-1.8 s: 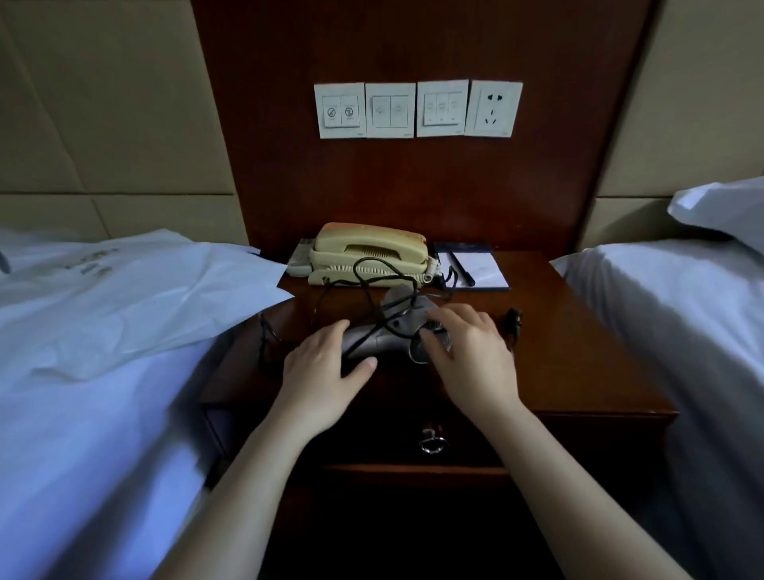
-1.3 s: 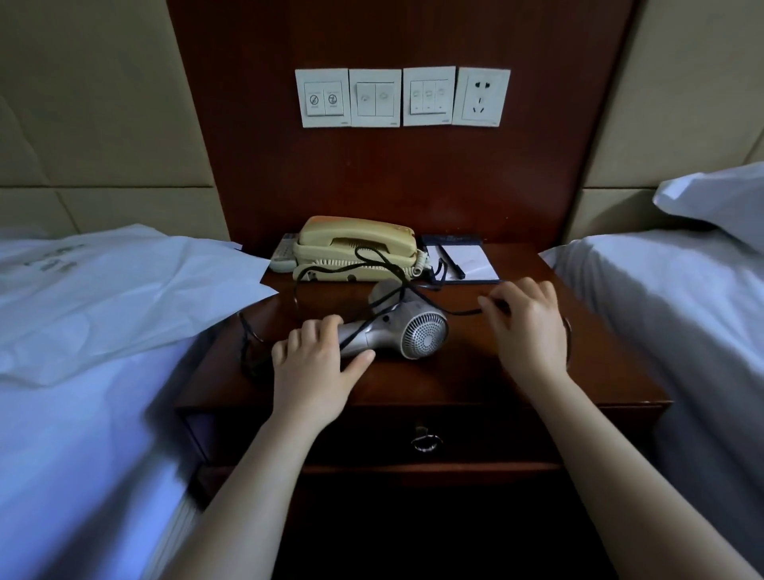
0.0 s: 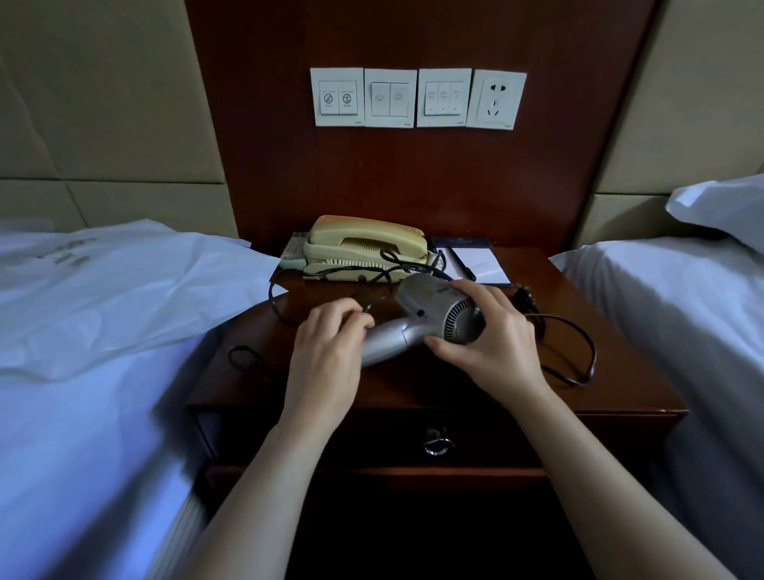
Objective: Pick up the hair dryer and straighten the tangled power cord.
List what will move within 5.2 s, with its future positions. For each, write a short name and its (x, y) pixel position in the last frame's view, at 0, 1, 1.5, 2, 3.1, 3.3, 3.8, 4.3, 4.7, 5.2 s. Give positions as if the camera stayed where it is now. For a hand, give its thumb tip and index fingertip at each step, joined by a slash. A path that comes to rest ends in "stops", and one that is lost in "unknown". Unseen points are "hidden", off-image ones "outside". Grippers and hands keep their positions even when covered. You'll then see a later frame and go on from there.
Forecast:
silver hair dryer with black cord: (420, 321) (363, 210) (273, 239) (227, 300) (219, 282) (213, 266) (221, 247) (202, 266) (188, 272) (354, 242)
left hand: (360, 330)/(365, 318) (386, 251)/(396, 271) (323, 246)/(334, 256) (270, 270)/(295, 284) (290, 260)/(291, 266) (293, 254)/(292, 261) (294, 261)/(294, 264) (277, 269)/(272, 281) (260, 272)/(261, 286) (367, 300)/(355, 291)
right hand: (428, 338)/(451, 280) (421, 293)/(398, 285) (445, 292)/(445, 301) (480, 297)/(480, 312) (383, 323)/(393, 349) (420, 304)/(440, 347) (545, 280)/(571, 330) (470, 325)/(462, 324) (450, 329)/(465, 351) (469, 315)/(522, 342)

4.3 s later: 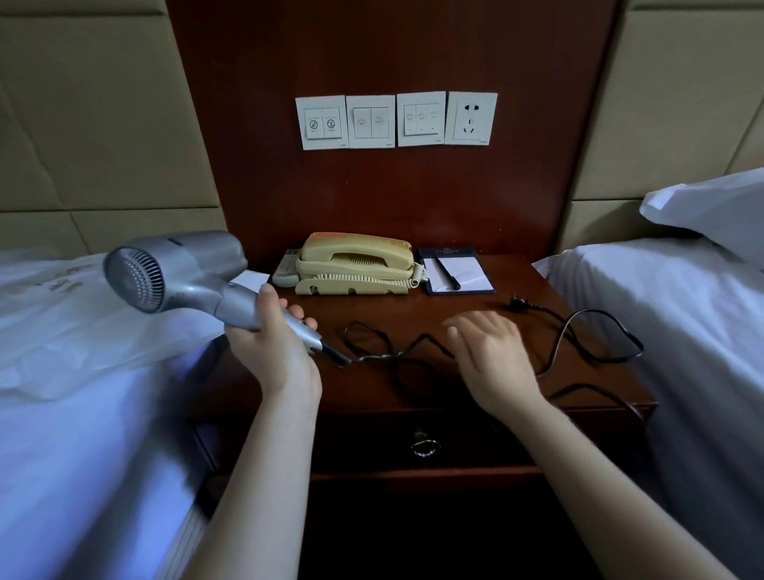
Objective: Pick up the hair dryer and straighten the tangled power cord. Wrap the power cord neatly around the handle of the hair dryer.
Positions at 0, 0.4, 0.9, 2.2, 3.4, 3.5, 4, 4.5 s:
silver hair dryer with black cord: (197, 287) (184, 294) (337, 259) (503, 374) (424, 279) (423, 281) (422, 296) (434, 318)
left hand: (266, 287)/(262, 298) (251, 291)/(252, 303) (351, 312)/(340, 304) (435, 361)/(431, 412) (440, 317)/(401, 340) (435, 309)/(402, 337) (391, 314)/(385, 332) (375, 320)/(382, 352)
right hand: (448, 331)/(444, 330) (429, 336)/(444, 356) (443, 322)/(493, 344) (500, 306)/(520, 328) (417, 297)/(426, 318) (412, 301)/(420, 323) (436, 310)/(487, 326) (461, 271)/(504, 297)

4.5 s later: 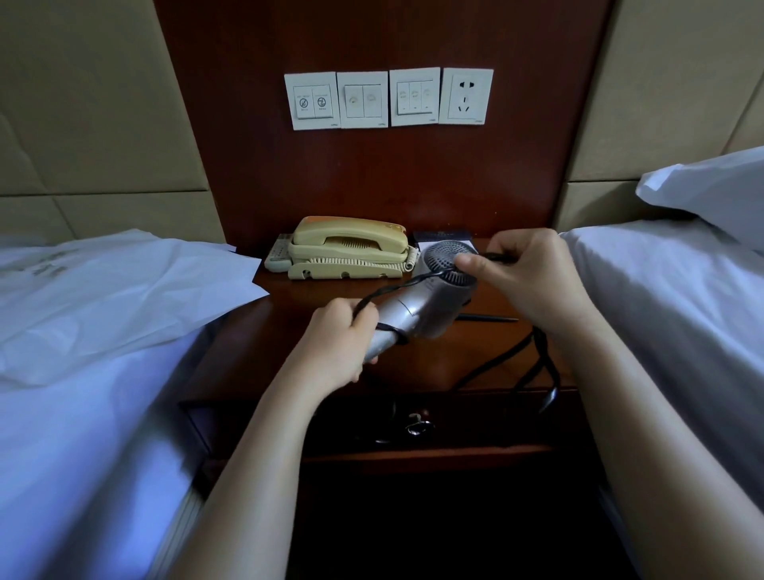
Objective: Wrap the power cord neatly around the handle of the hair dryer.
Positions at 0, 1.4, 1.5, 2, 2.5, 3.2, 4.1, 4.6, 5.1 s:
silver hair dryer with black cord: (427, 299) (361, 254) (372, 259) (405, 267) (371, 261) (430, 308) (395, 249) (372, 245) (398, 255)
left hand: (368, 302)/(375, 334) (377, 306)/(359, 294) (387, 307)/(362, 305) (381, 308)/(375, 326) (348, 273)/(351, 305) (382, 302)/(372, 340) (359, 282)/(388, 311) (380, 274)/(379, 289) (414, 299)/(386, 297)
right hand: (455, 251)/(498, 277) (418, 283)/(432, 301) (405, 285)/(416, 302) (373, 313)/(370, 323) (423, 306)/(438, 325) (474, 265)/(491, 282) (467, 290)/(476, 318) (444, 306)/(447, 322) (427, 288)/(430, 302)

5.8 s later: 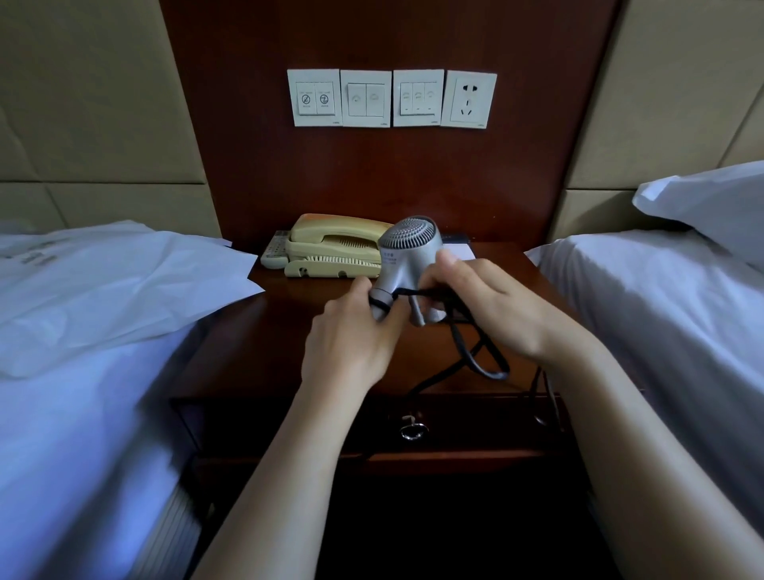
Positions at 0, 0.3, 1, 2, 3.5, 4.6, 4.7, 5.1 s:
silver hair dryer with black cord: (403, 263) (370, 264) (304, 266) (344, 257) (366, 259) (397, 285) (406, 281) (388, 274)
left hand: (408, 288)/(379, 310) (367, 279)/(346, 297) (298, 289)/(295, 312) (339, 265)/(342, 292) (337, 272)/(363, 306) (402, 335)/(384, 320) (398, 332)/(387, 326) (388, 293)/(373, 307)
right hand: (427, 244)/(415, 313) (460, 254)/(474, 292) (488, 266)/(521, 301) (358, 347)/(349, 370) (457, 296)/(505, 319) (378, 325)/(396, 342) (376, 327)/(390, 347) (424, 318)/(431, 324)

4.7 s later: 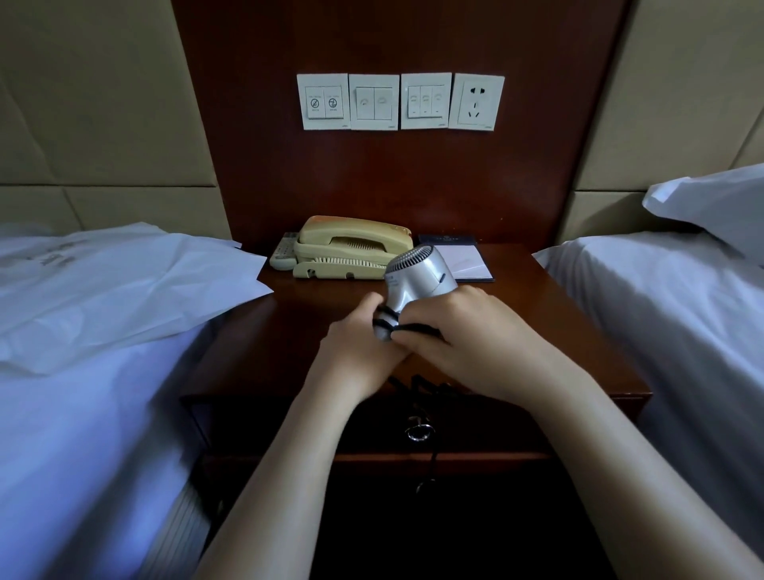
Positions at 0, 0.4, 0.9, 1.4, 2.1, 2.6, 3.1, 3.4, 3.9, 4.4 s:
silver hair dryer with black cord: (413, 282) (395, 276) (356, 276) (361, 283) (333, 281) (408, 330) (458, 321) (381, 272) (385, 288) (423, 292)
left hand: (404, 333)/(394, 327) (395, 295)/(380, 308) (356, 292)/(341, 300) (364, 298)/(339, 307) (330, 288)/(326, 311) (387, 333)/(387, 347) (405, 323)/(430, 375) (347, 288)/(388, 322) (390, 349)/(372, 311) (401, 337)/(393, 344)
right hand: (383, 328)/(397, 347) (430, 319)/(438, 325) (443, 281)/(454, 298) (359, 346)/(336, 360) (436, 305)/(460, 329) (500, 254)/(547, 294) (506, 288)/(541, 327) (475, 332)/(478, 365) (423, 350)/(451, 368) (392, 346)/(412, 361)

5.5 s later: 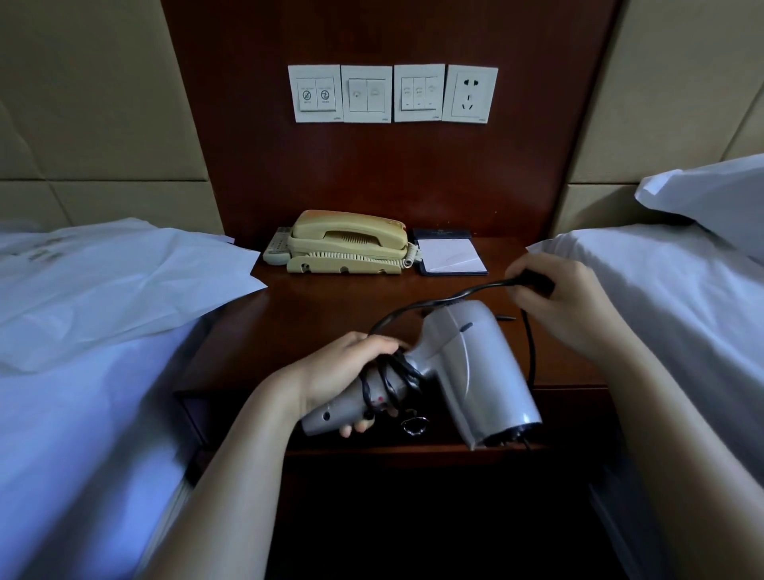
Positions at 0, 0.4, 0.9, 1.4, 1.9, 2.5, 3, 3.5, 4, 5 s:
silver hair dryer with black cord: (451, 359) (409, 290) (345, 252) (326, 256) (331, 250) (390, 256) (401, 262) (358, 244) (334, 259) (395, 293)
left hand: (396, 344)/(413, 368) (369, 301)/(408, 339) (324, 283)/(366, 304) (315, 265)/(346, 304) (324, 262)/(342, 293) (382, 270)/(398, 305) (403, 332)/(375, 270) (378, 302)/(336, 267) (347, 323)/(311, 278) (378, 313)/(370, 312)
right hand: (508, 290)/(503, 283) (492, 323)/(485, 329) (454, 362)/(450, 368) (448, 316)/(452, 346) (483, 307)/(479, 323) (413, 334)/(409, 357) (439, 347)/(453, 370) (436, 376)/(445, 398) (423, 324)/(428, 334) (462, 315)/(466, 325)

